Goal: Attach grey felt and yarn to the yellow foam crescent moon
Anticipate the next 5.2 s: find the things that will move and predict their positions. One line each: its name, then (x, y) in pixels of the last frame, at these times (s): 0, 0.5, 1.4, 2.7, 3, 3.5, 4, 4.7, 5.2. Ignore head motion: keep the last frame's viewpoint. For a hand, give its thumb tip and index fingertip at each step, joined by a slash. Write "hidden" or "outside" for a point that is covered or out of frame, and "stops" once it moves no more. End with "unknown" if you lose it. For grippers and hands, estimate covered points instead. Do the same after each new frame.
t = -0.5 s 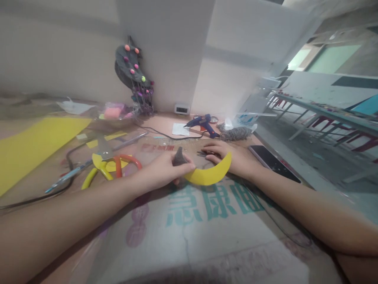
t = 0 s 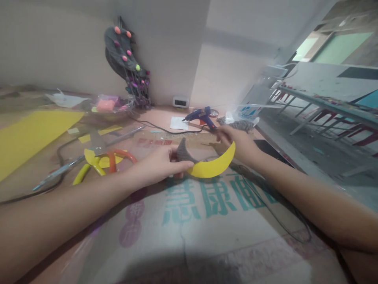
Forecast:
yellow foam crescent moon with grey yarn wrapping: (199, 169) (199, 180) (205, 168) (192, 134) (194, 134) (197, 142) stops
small dark thread snips: (220, 135) (215, 142) (214, 161) (229, 168) (213, 162) (209, 159) stops
left hand: (194, 165)/(190, 165) (194, 167)/(193, 168) (192, 169)/(199, 167) (190, 154)/(188, 152) (194, 160)/(196, 155) (197, 166)/(195, 166) (197, 167)/(198, 166) (197, 166)/(196, 166) (198, 168)/(199, 168)
right hand: (220, 135)/(215, 136) (218, 146)/(208, 136) (205, 165)/(202, 168) (244, 169)/(220, 149) (215, 166)/(209, 158) (213, 160)/(206, 155) stops

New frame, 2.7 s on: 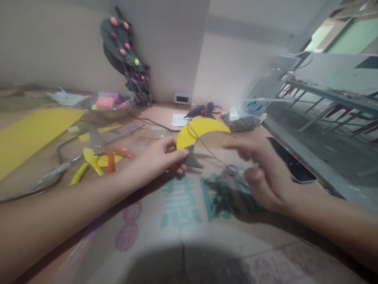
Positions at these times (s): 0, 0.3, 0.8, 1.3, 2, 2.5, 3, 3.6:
yellow foam crescent moon with grey yarn wrapping: (193, 131) (195, 132) (198, 140) (198, 140) (197, 141) (197, 142) stops
small dark thread snips: (233, 169) (216, 161) (211, 158) stops
left hand: (191, 153)/(189, 150) (194, 159)/(197, 153) (198, 166)/(196, 166) (198, 167)/(199, 165) (198, 165)/(197, 165) (199, 167)/(200, 167) (199, 167)/(199, 166) (198, 168)/(202, 164)
right hand: (251, 170)/(222, 147) (217, 166)/(211, 157) (216, 159)/(208, 154) (215, 162)/(208, 156) (215, 161)/(208, 155) (215, 161)/(207, 155) (215, 161)/(208, 155) (214, 164)/(205, 156)

